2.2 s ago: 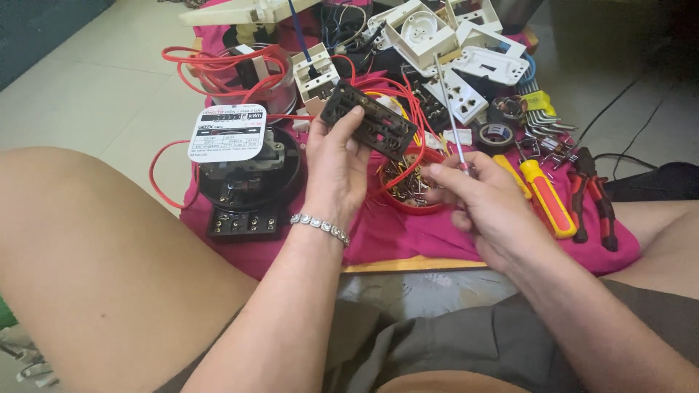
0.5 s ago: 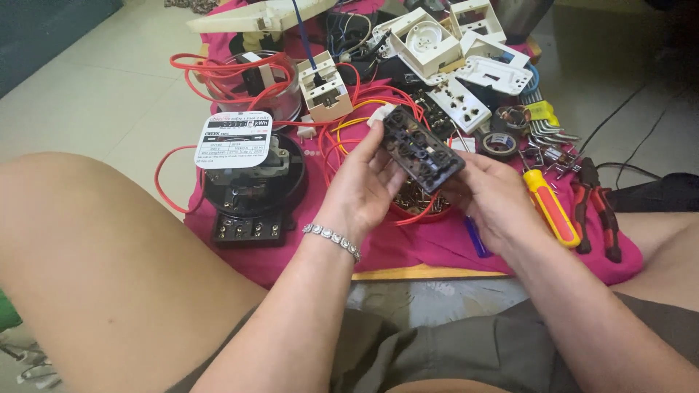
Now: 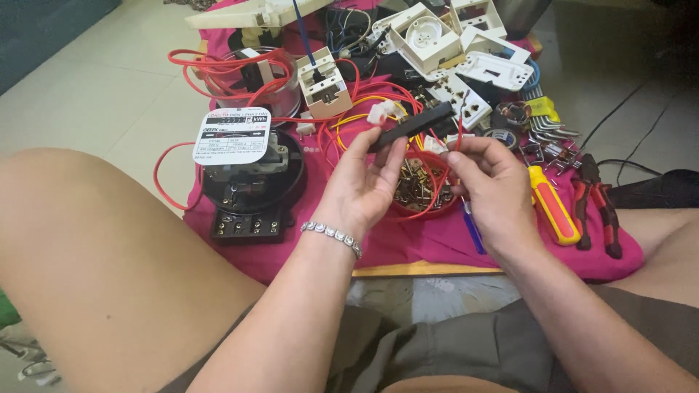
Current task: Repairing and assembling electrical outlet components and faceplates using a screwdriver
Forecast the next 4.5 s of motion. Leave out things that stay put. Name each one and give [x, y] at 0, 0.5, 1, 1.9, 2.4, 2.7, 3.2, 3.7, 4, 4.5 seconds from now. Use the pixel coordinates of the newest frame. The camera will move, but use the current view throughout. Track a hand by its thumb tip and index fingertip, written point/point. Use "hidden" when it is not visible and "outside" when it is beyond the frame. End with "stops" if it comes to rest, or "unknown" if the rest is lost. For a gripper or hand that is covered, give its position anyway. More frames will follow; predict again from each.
black outlet socket block: [412, 126] [409, 168] [410, 161] [427, 153] [434, 136] [429, 124] [435, 131] [412, 129] [420, 131] [430, 135]
red wire lead: [440, 186] [439, 197] [429, 215] [436, 215] [417, 201] [411, 202] [409, 198] [407, 195] [400, 198] [406, 201]
left hand: [377, 124]/[379, 136] [412, 143]/[389, 147] [376, 127]/[376, 160] [406, 128]/[395, 146] [425, 140]/[410, 115] [407, 142]/[388, 111] [412, 147]/[399, 130] [401, 136]/[383, 134] [416, 145]/[393, 125] [430, 146]/[408, 130]
right hand: [452, 158]/[453, 146] [447, 157]/[443, 149] [434, 177]/[426, 177] [434, 178]/[430, 180] [432, 158]/[429, 157] [415, 155]/[415, 146] [424, 163]/[427, 152] [419, 181]/[413, 163] [466, 134]/[461, 109] [455, 138]/[452, 128]

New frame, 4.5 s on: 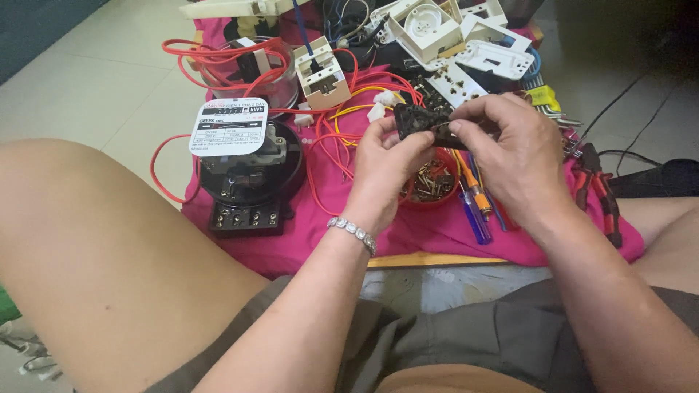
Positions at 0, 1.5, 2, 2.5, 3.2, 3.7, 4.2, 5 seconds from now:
black outlet socket block: [431, 124] [434, 115] [432, 117] [445, 109] [449, 111] [443, 111] [447, 111] [457, 120]
red wire lead: [407, 191] hidden hidden hidden hidden hidden hidden [453, 169]
left hand: [432, 136]/[409, 121] [435, 129]/[406, 115] [431, 123]/[420, 120] [434, 123]/[420, 116] [433, 125]/[422, 115] [432, 127]/[419, 118] [431, 128]/[425, 121] [425, 156]/[440, 136]
right hand: [457, 128]/[454, 117] [458, 137]/[455, 131] [448, 133]/[450, 127] [458, 137]/[460, 133] [463, 135]/[470, 133] [459, 130]/[465, 129] [473, 129]/[480, 133] [494, 122]/[493, 117]

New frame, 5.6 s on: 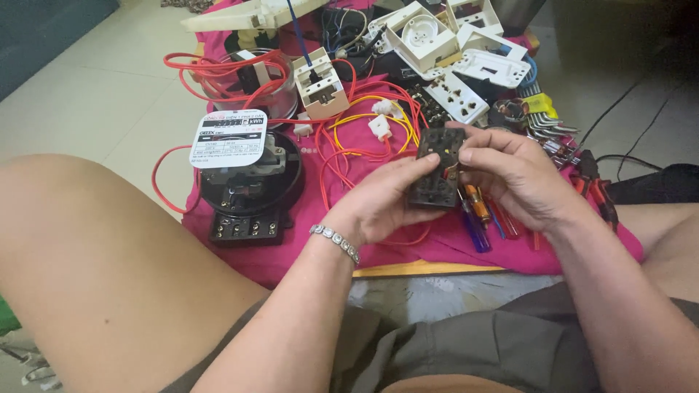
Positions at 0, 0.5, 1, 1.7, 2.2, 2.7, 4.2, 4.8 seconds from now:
black outlet socket block: [437, 167] [425, 149] [417, 144] [421, 142] [420, 146] [414, 145] [429, 139] [432, 137]
red wire lead: [421, 236] [425, 222] [413, 216] [413, 218] [412, 218] [412, 220] [428, 216] [435, 217]
left hand: [436, 155]/[441, 164] [430, 140]/[424, 147] [430, 140]/[423, 149] [433, 145]/[423, 150] [426, 142]/[425, 153] [422, 143]/[417, 151] [422, 142]/[395, 123] [429, 161]/[431, 149]
right hand: [459, 154]/[463, 149] [456, 153]/[456, 152] [459, 158]/[460, 156] [455, 159]/[457, 157] [455, 165]/[458, 163] [446, 169]/[444, 167] [450, 151]/[445, 145] [451, 152]/[448, 147]

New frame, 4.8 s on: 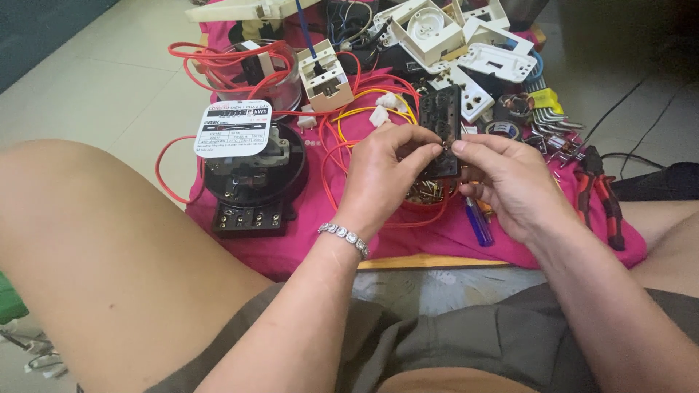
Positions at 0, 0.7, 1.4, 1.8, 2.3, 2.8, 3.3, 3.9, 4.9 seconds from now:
black outlet socket block: [439, 131] [435, 137] [425, 137] [425, 134] [428, 136] [432, 136] [425, 151] [419, 143] [394, 134]
left hand: [435, 155]/[438, 143] [429, 150]/[426, 144] [432, 147]/[397, 114] [431, 146]/[393, 108] [436, 146]/[397, 104] [435, 150]/[406, 102] [427, 163]/[402, 121] [426, 150]/[399, 124] [409, 131]/[371, 121]
right hand: [458, 146]/[455, 142] [451, 155]/[446, 148] [451, 148]/[440, 142] [446, 151]/[440, 146] [445, 147]/[438, 148] [448, 160]/[445, 161] [444, 169]/[441, 173] [465, 156]/[458, 146] [483, 172]/[477, 161]

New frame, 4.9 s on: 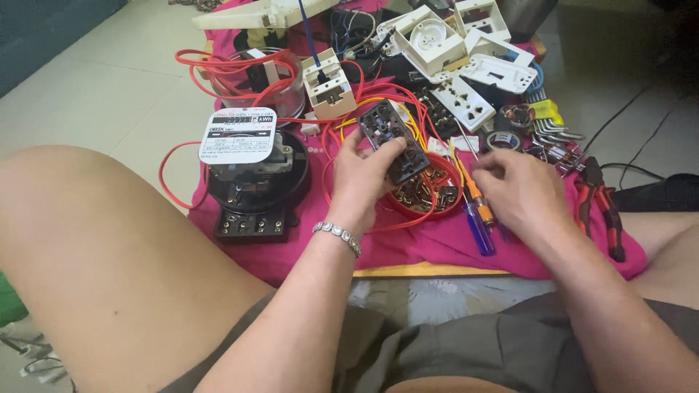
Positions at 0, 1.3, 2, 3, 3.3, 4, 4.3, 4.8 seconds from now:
black outlet socket block: [393, 141] [399, 147] [406, 149] [417, 148] [423, 151] stops
orange tester screwdriver: [472, 188] [514, 135] [495, 127] [494, 126] [493, 123] [501, 114] [505, 112] [511, 117]
red wire lead: [428, 213] [429, 217] [430, 223] [433, 225] [435, 230] stops
left hand: [408, 138]/[370, 128] [400, 148]/[381, 133] [409, 154]/[383, 132] [425, 160]/[394, 126] [429, 169]/[402, 122] [435, 170]/[406, 129] [434, 167]/[404, 127] [441, 167]/[401, 127]
right hand: [480, 179]/[474, 168] [517, 126]/[507, 128] [470, 140]/[472, 129] [468, 141]/[473, 126] [467, 142]/[469, 128] [481, 125]/[482, 119] [484, 123]/[486, 118] [489, 117]/[501, 118]

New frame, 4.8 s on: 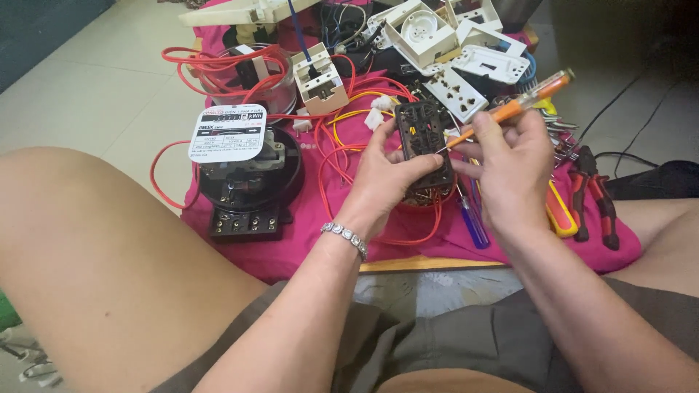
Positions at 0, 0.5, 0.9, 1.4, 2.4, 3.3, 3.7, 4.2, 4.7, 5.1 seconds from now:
black outlet socket block: [424, 145] [421, 145] [420, 141] [422, 146] [399, 142] [363, 124] [360, 125] [360, 123] [346, 122] [352, 121]
long screwdriver with clear red handle: [484, 177] [484, 177] [484, 177] [484, 177] [484, 177] [484, 177] [484, 177] [503, 170] [476, 198] [465, 195]
orange tester screwdriver: [508, 110] [501, 117] [497, 106] [501, 112] [504, 140] [489, 166] stops
red wire lead: [437, 225] [435, 226] [441, 224] [438, 229] [432, 218] [408, 204] [405, 199] [408, 196] [399, 192] [401, 190]
left hand: [438, 162]/[398, 122] [439, 159]/[397, 122] [436, 152]/[392, 123] [436, 162]/[393, 126] [406, 150]/[385, 136] [380, 137]/[353, 117] [369, 138]/[342, 117] [370, 137]/[340, 114] [363, 133]/[321, 111] [368, 137]/[329, 111]
right hand: [486, 111]/[498, 112] [485, 112]/[493, 117] [473, 108]/[486, 104] [483, 110]/[493, 111] [491, 158]/[508, 159] [462, 209]/[474, 202] [502, 184]/[507, 182] [511, 189]/[525, 187] [490, 239]/[481, 201] [480, 237]/[468, 205]

